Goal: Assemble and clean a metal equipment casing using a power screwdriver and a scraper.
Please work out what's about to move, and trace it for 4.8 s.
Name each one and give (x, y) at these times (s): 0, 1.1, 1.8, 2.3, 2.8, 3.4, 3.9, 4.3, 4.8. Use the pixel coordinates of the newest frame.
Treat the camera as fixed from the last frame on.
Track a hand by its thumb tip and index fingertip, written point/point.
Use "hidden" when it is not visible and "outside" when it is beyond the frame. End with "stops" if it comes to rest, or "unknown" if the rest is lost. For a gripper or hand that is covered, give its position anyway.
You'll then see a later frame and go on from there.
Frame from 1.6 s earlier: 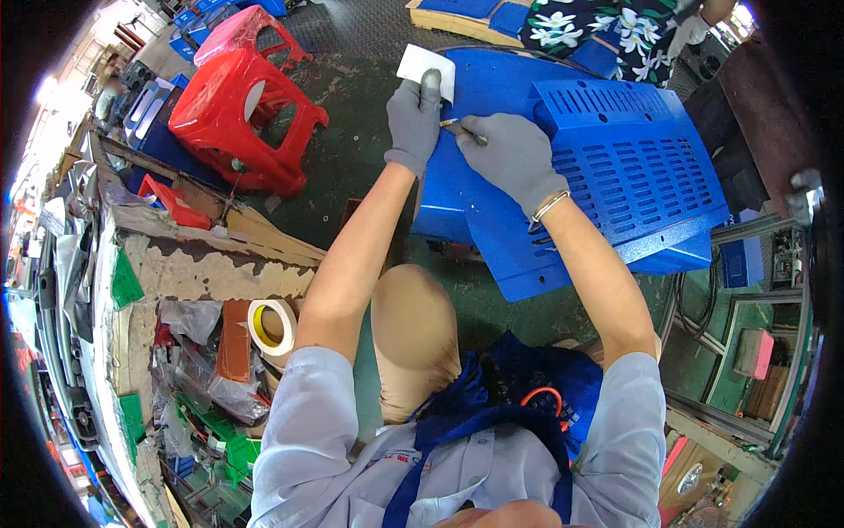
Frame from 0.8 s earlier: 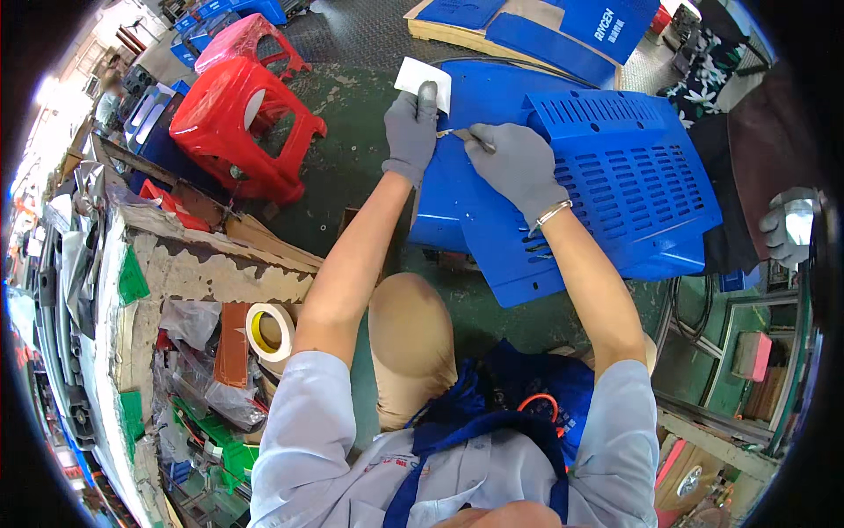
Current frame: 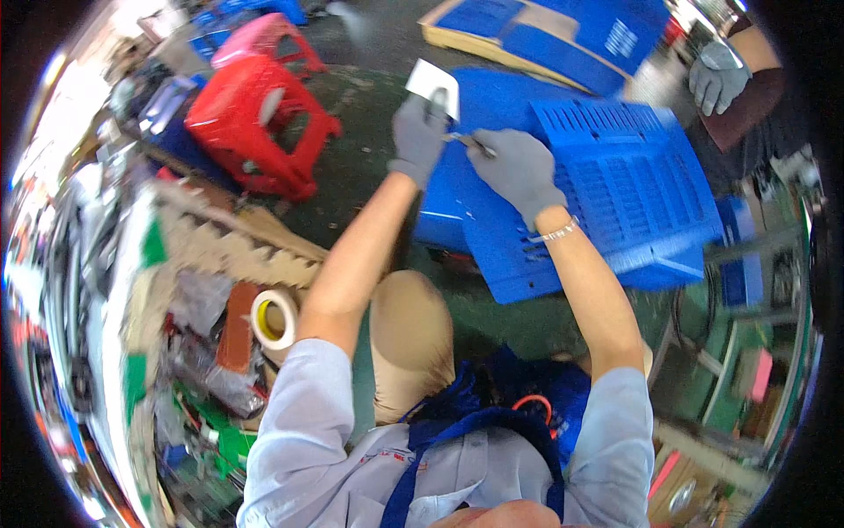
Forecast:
blue vented metal panel: (600, 195) (600, 195) (600, 195) (600, 195) (603, 202) (623, 223) (617, 225) stops
small metal scraper blade: (475, 144) (482, 123) (543, 147) (486, 259) (575, 303) (631, 308) (615, 322) (589, 321) (587, 322)
left hand: (453, 98)/(447, 107) (76, 233)/(82, 189) (483, 194)/(463, 150) (467, 132)/(456, 116) (469, 179)/(433, 162) (479, 226)/(441, 208) (551, 283)/(558, 278) (556, 290)/(567, 290) (555, 290)/(565, 289)
right hand: (479, 148)/(483, 143) (484, 129)/(482, 124) (538, 152)/(538, 141) (493, 259)/(501, 255) (576, 307)/(586, 299) (622, 323)/(611, 320) (619, 348)/(626, 327) (586, 340)/(598, 317) (586, 341)/(597, 319)

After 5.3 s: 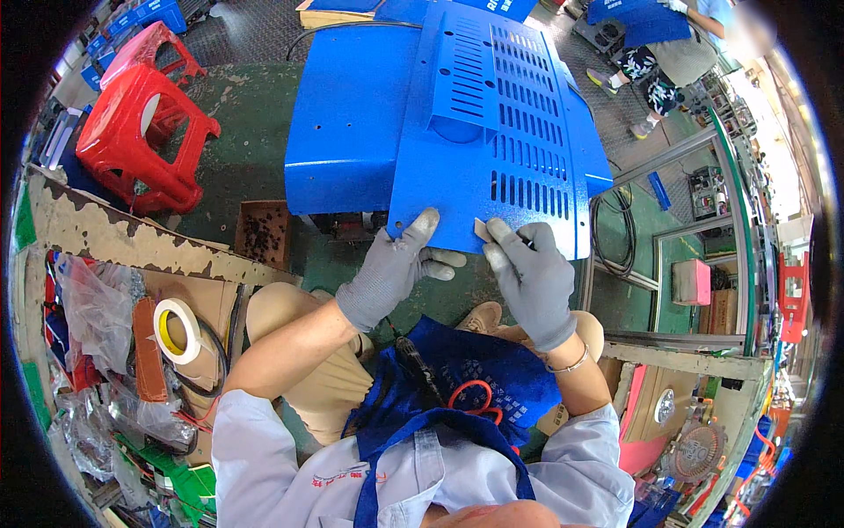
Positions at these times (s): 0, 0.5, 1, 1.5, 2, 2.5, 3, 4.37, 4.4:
small metal scraper blade: (485, 232) (447, 253) (444, 253) (437, 249) (440, 246) (439, 245) stops
left hand: (433, 210)/(449, 213) (402, 201)/(436, 222) (406, 204)/(437, 225) (400, 201)/(429, 215) (403, 201)/(431, 218) (404, 199)/(431, 215) (402, 199)/(430, 217) (400, 226)/(410, 218) (401, 226)/(410, 218)
right hand: (490, 255)/(495, 228) (462, 274)/(459, 247) (454, 270)/(453, 244) (447, 262)/(447, 242) (449, 260)/(449, 241) (454, 257)/(452, 237) (445, 258)/(445, 238) stops

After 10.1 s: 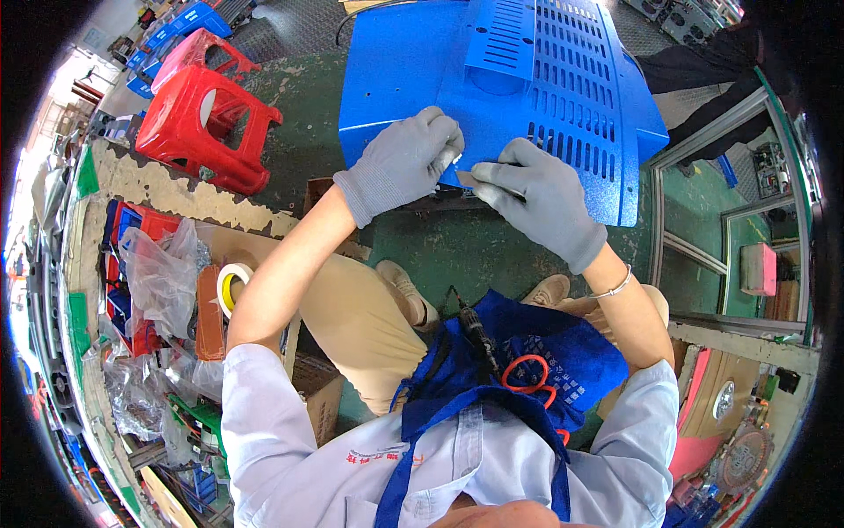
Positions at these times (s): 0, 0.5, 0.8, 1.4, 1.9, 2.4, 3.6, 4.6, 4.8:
small metal scraper blade: (471, 181) (473, 182) (469, 176) (474, 166) (519, 197) (530, 211) (535, 230) (485, 163) (489, 165)
left hand: (446, 155)/(449, 146) (449, 154)/(449, 147) (451, 153)/(448, 145) (442, 150)/(441, 142) (456, 150)/(454, 141) (53, 140)/(48, 126) (453, 191)/(436, 185) (452, 168)/(451, 149) (459, 159)/(454, 153)
right hand: (481, 191)/(476, 173) (480, 192)/(477, 174) (480, 190)/(475, 172) (489, 183)/(484, 164) (531, 211)/(531, 192) (546, 219)/(543, 199) (551, 229)/(540, 232) (496, 162)/(489, 154) (498, 170)/(491, 156)

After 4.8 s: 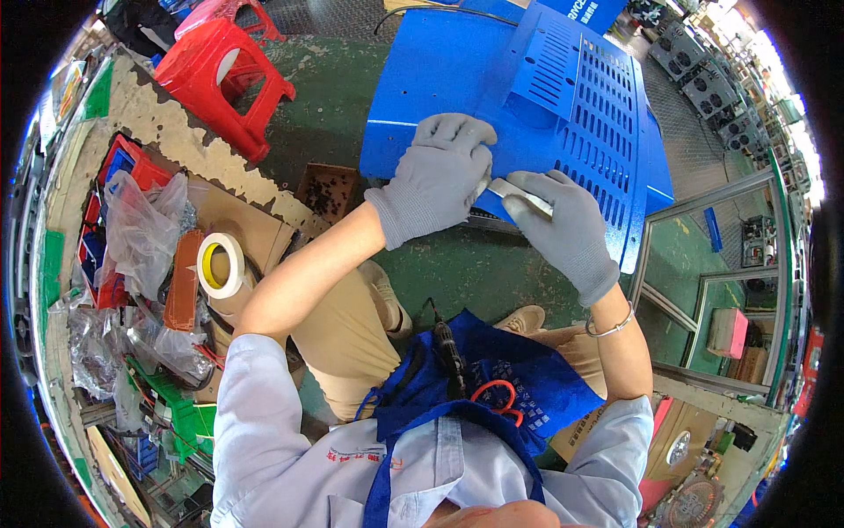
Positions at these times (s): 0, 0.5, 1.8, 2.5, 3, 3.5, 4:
blue vented metal panel: (564, 132) (557, 132) (557, 133) (552, 132) (567, 130) (575, 118) (583, 116)
small metal scraper blade: (509, 191) (494, 204) (497, 200) (492, 196) (485, 204) (477, 196) (518, 186)
left hand: (480, 178)/(477, 171) (462, 161)/(451, 197) (468, 163)/(474, 197) (467, 163)/(473, 196) (458, 167)/(463, 195) (442, 160)/(446, 187) (477, 157)/(481, 189)
right hand: (517, 198)/(512, 182) (511, 223)/(502, 202) (508, 212)/(502, 192) (504, 210)/(497, 190) (498, 217)/(488, 196) (486, 212)/(476, 197) (522, 202)/(511, 185)

